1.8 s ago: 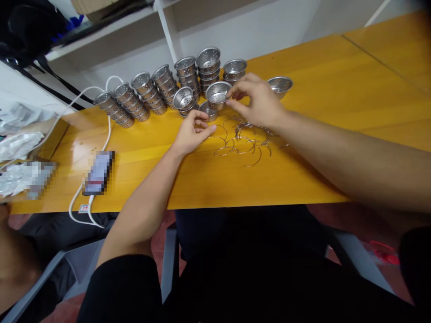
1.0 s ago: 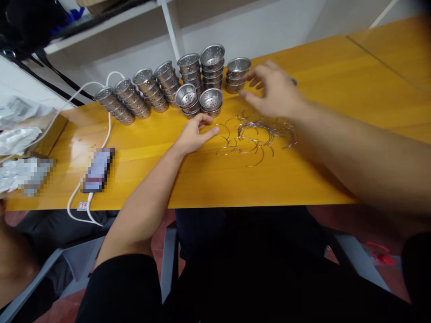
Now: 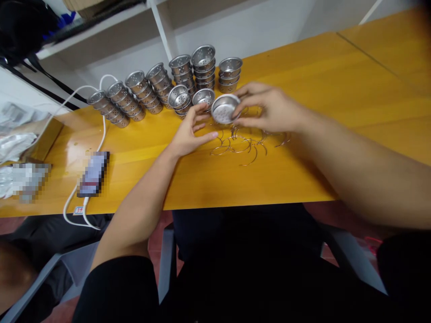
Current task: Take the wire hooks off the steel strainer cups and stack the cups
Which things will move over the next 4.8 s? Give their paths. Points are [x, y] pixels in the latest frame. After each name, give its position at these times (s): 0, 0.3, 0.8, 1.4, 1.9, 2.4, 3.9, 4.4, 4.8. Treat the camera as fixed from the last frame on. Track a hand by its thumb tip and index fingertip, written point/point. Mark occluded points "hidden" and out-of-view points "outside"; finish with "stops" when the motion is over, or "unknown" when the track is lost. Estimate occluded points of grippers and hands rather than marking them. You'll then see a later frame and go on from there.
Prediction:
steel strainer cup: [225, 109] [208, 122] [205, 119] [205, 119] [201, 121] [211, 126] [212, 124] stops
curved wire hook: hidden hidden hidden [237, 126] [244, 116] [226, 101] [219, 115] [219, 115] [216, 118]
left hand: [215, 137]/[209, 108] [218, 139]/[209, 111] [214, 135]/[202, 109] [214, 133]/[203, 111] [215, 134]/[201, 112] [221, 146]/[215, 114] [222, 140]/[208, 111] [225, 138]/[209, 112] [227, 138]/[208, 114]
right hand: [231, 125]/[233, 122] [232, 120]/[220, 107] [242, 124]/[241, 125] [247, 121]/[242, 124] [252, 113]/[249, 112] [225, 97]/[227, 100] [217, 119]/[220, 120] [211, 119]/[221, 120] [212, 122]/[219, 118]

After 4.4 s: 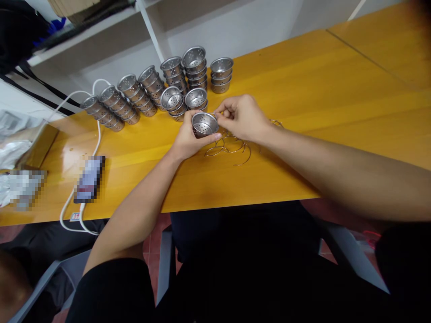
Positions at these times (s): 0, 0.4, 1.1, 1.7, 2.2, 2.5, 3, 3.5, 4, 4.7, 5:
steel strainer cup: [205, 125] [206, 125] [203, 125] [204, 125] [201, 123] [200, 124] [214, 88] [196, 92] stops
steel strainer cup: [221, 66] [221, 66] [221, 66] [221, 66] [221, 66] [221, 66] [221, 66] [221, 66] [221, 66] [229, 68] [235, 69]
curved wire hook: [213, 116] [210, 118] [209, 123] [206, 126] [202, 126] hidden hidden hidden hidden hidden hidden
left hand: [220, 138]/[203, 113] [222, 138]/[202, 115] [217, 136]/[206, 117] [220, 140]/[206, 117] [214, 136]/[200, 114] [214, 137]/[201, 114] [206, 127]/[195, 120] [193, 118]/[184, 122] [175, 102]/[168, 110] [182, 104]/[174, 113] [182, 105]/[175, 113]
right hand: [205, 120]/[215, 120] [206, 122]/[213, 119] [209, 131]/[216, 122] [198, 134]/[216, 124] [208, 124]/[209, 121] [210, 136]/[203, 132] [214, 105]/[219, 99] [192, 102]/[198, 101] [193, 106]/[196, 95] [225, 88]/[234, 77] [229, 86]/[239, 77]

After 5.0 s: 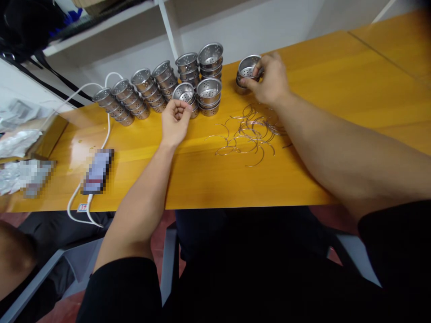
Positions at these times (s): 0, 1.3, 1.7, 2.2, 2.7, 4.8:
steel strainer cup: [249, 67] [251, 68] [252, 71] [252, 71] [260, 60] [208, 115]
steel strainer cup: [242, 79] [243, 82] [245, 85] [245, 86] [249, 77] [271, 65]
steel strainer cup: [240, 88] [242, 91] [245, 95] [245, 95] [249, 88] [259, 86]
left hand: [194, 102]/[185, 110] [192, 105]/[187, 110] [193, 105]/[187, 110] [195, 106]/[187, 112] [196, 107]/[187, 113] [220, 128]/[205, 113]
right hand: [240, 85]/[253, 76] [243, 84]/[250, 61] [241, 87]/[252, 64] [238, 89]/[254, 67] [246, 72]/[261, 57] [252, 84]/[270, 59]

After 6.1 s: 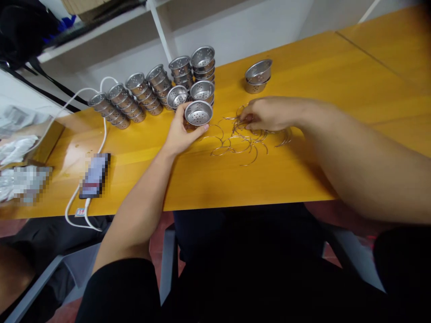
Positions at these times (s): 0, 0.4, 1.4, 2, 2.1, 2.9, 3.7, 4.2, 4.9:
steel strainer cup: [198, 113] [198, 114] [196, 116] [206, 120] [206, 121] [209, 123] [205, 124] [205, 124] [203, 120]
curved wire hook: hidden [238, 122] [236, 102] [215, 110] [215, 111] [212, 115] [210, 125] [208, 126] [203, 124]
left hand: [205, 132]/[195, 104] [206, 132]/[196, 106] [206, 134]/[198, 106] [215, 136]/[204, 107] [215, 137]/[205, 106] [222, 140]/[206, 109] [219, 138]/[210, 114] [217, 137]/[209, 112] [219, 133]/[208, 107]

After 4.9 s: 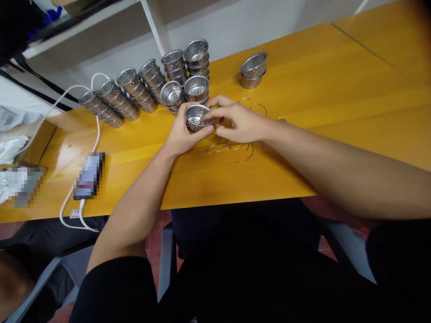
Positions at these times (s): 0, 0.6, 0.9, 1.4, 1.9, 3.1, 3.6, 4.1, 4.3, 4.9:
steel strainer cup: [197, 117] [196, 116] [223, 68] [224, 95] [218, 94] stops
steel strainer cup: [254, 65] [254, 65] [254, 65] [254, 65] [252, 66] [204, 113] stops
left hand: [215, 130]/[203, 103] [213, 131]/[200, 103] [210, 131]/[200, 107] [209, 128]/[203, 115] [207, 127]/[203, 116] [210, 134]/[201, 105] [210, 132]/[199, 109] stops
right hand: [208, 135]/[200, 126] [205, 134]/[205, 123] [224, 93]/[230, 86] [220, 104]/[230, 101] [258, 77]/[253, 57] [221, 120]/[212, 107] unknown

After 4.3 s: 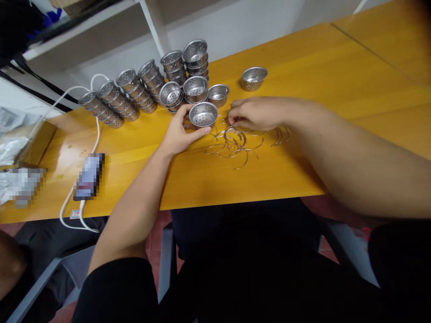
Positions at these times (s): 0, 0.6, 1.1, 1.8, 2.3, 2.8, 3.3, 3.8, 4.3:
steel strainer cup: [203, 115] [202, 113] [202, 114] [197, 116] [193, 117] [192, 110] [191, 115] [199, 115] [202, 113]
curved wire hook: hidden [231, 113] [232, 112] [232, 111] [235, 102] [227, 88] [218, 94] [207, 104] [210, 101]
left hand: [211, 133]/[200, 109] [210, 131]/[199, 109] [210, 130]/[200, 108] [206, 136]/[196, 109] [206, 136]/[195, 106] [203, 133]/[192, 97] [206, 135]/[193, 105] [215, 138]/[200, 99] [214, 131]/[201, 100]
right hand: [233, 127]/[235, 127] [233, 123]/[233, 119] [232, 126]/[238, 118] [237, 119]/[237, 119] [243, 104]/[236, 104] [233, 94]/[231, 96] [213, 97]/[222, 101] [198, 110]/[209, 113] [200, 104]/[209, 108]

